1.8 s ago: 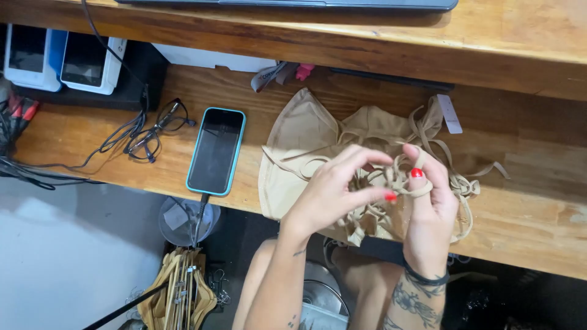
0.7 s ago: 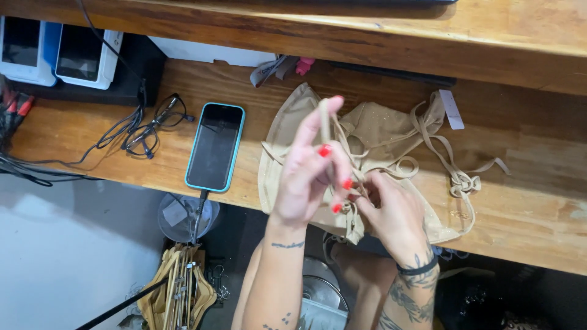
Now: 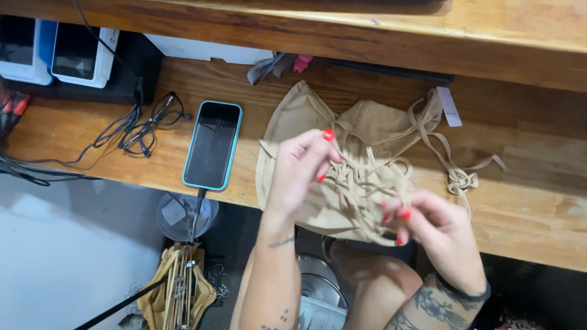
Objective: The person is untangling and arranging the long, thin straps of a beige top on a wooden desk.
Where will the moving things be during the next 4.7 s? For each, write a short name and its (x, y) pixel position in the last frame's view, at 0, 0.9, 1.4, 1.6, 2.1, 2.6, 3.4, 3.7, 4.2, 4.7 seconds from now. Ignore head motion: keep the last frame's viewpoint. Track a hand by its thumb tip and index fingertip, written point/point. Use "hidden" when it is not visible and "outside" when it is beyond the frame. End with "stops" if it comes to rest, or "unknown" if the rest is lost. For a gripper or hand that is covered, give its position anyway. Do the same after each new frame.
left hand: (330, 140)/(337, 163) (356, 158)/(363, 143) (355, 152)/(373, 132) (355, 135)/(366, 125) (355, 131)/(365, 124) (296, 118)/(302, 118) (305, 122)/(306, 112) (296, 127)/(298, 125) (355, 146)/(361, 120) (381, 182)/(374, 127)
right hand: (401, 208)/(387, 209) (404, 183)/(390, 187) (382, 222)/(366, 230) (402, 274)/(402, 279) (395, 220)/(364, 212) (576, 222)/(550, 263) (357, 249)/(353, 260) (423, 261)/(403, 266) (391, 169)/(389, 154) (370, 171)/(361, 162)

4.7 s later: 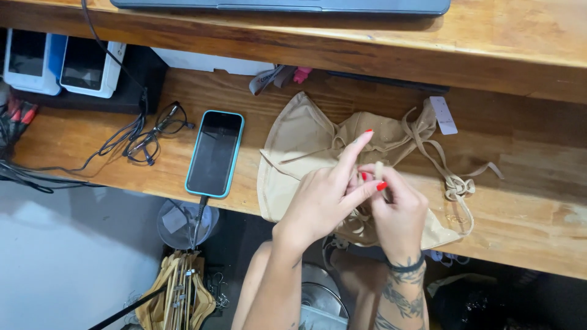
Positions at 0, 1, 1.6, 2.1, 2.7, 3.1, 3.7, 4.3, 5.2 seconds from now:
left hand: (379, 189)/(371, 135) (369, 165)/(369, 167) (375, 167)/(369, 174) (378, 172)/(367, 187) (364, 152)/(366, 130) (398, 197)/(401, 163) (391, 180)/(386, 179) (389, 175)/(394, 165) (362, 158)/(370, 153)
right hand: (369, 178)/(360, 169) (393, 178)/(391, 144) (370, 190)/(368, 165) (406, 172)/(397, 162) (385, 176)/(367, 194) (396, 167)/(398, 155) (407, 163)/(393, 165) (383, 182)/(389, 173) (408, 174)/(394, 163)

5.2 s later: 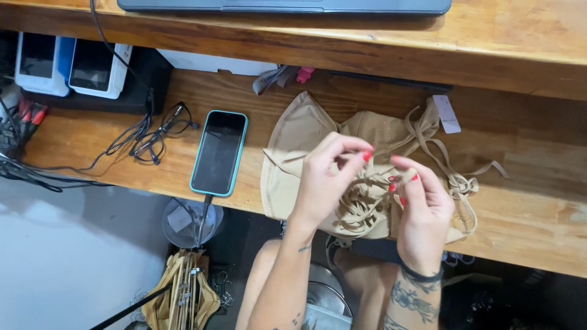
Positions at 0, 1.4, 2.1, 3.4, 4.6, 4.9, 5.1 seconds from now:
beige top with long thin straps: (357, 170) (358, 171) (357, 170) (356, 170) (348, 169) (338, 166) (338, 165)
left hand: (363, 156)/(371, 151) (382, 188)/(383, 180) (384, 173)/(382, 170) (379, 183)/(382, 180) (340, 170)/(310, 111) (310, 146)/(298, 116) (365, 159)/(377, 136)
right hand: (409, 171)/(395, 160) (403, 172)/(395, 167) (377, 182)/(374, 160) (390, 190)/(393, 192) (460, 191)/(457, 182) (481, 178)/(495, 158) (449, 182)/(451, 149)

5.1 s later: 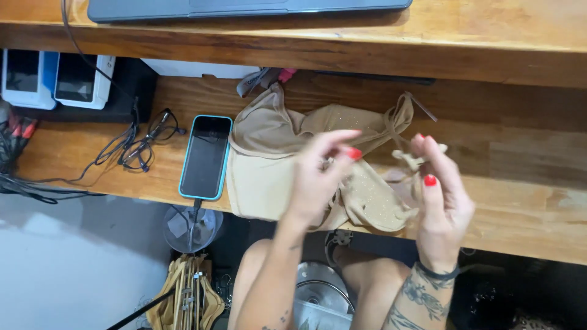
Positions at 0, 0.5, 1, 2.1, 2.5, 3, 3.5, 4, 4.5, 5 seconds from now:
beige top with long thin straps: (319, 163) (319, 165) (317, 163) (312, 163) (312, 160) (310, 159) stops
left hand: (346, 156)/(356, 133) (392, 167)/(392, 158) (413, 160)/(412, 132) (374, 140)/(372, 137) (378, 151)/(380, 145) (389, 148)/(380, 133) (357, 134)/(354, 128) (372, 136)/(362, 112) (413, 165)/(407, 125) (381, 135)/(394, 124)
right hand: (427, 176)/(428, 142) (427, 167)/(421, 148) (414, 158)/(442, 151) (382, 141)/(379, 136) (392, 151)/(390, 147) (403, 154)/(415, 154) (463, 156)/(424, 138) (442, 157)/(433, 141) (410, 179)/(445, 143) (417, 162)/(424, 139)

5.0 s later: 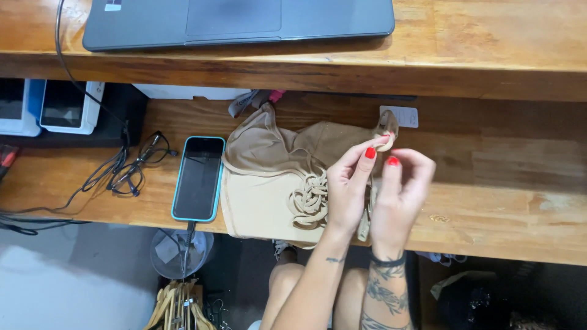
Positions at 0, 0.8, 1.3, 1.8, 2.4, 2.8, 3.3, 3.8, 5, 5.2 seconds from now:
left hand: (374, 147)/(386, 136) (339, 144)/(357, 119) (367, 156)/(368, 119) (379, 152)/(396, 133) (399, 170)/(390, 177) (387, 159)/(391, 150) (355, 155)/(372, 139) (354, 145)/(365, 135) (411, 184)/(390, 201) (420, 199)/(395, 212)
right hand: (411, 171)/(416, 149) (448, 167)/(418, 168) (417, 156)/(399, 142) (386, 165)/(373, 194) (419, 156)/(403, 174) (449, 169)/(427, 166) (444, 190)/(481, 152) (381, 165)/(377, 147) (415, 171)/(413, 163) (441, 172)/(403, 154)

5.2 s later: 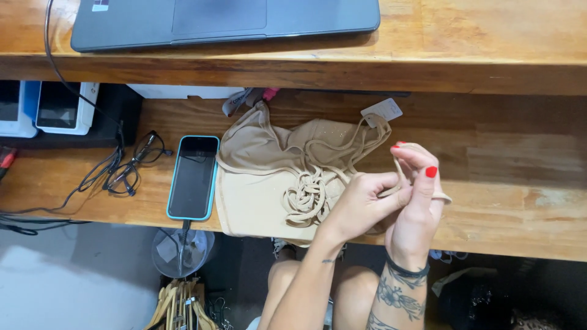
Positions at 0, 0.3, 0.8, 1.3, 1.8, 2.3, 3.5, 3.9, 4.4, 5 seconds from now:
left hand: (414, 194)/(390, 207) (344, 139)/(348, 167) (336, 140)/(359, 157) (401, 140)/(417, 145) (441, 200)/(438, 208) (395, 179)/(405, 174) (381, 159)/(375, 169) (372, 151)/(365, 169) (380, 160)/(363, 184) (377, 152)/(376, 162)
right hand: (434, 166)/(397, 149) (474, 167)/(446, 157) (500, 188)/(499, 164) (403, 167)/(398, 176) (389, 177)/(370, 169) (413, 167)/(391, 199) (434, 167)/(409, 177) (403, 170)/(399, 146) (385, 172)/(372, 176) (507, 193)/(472, 216)

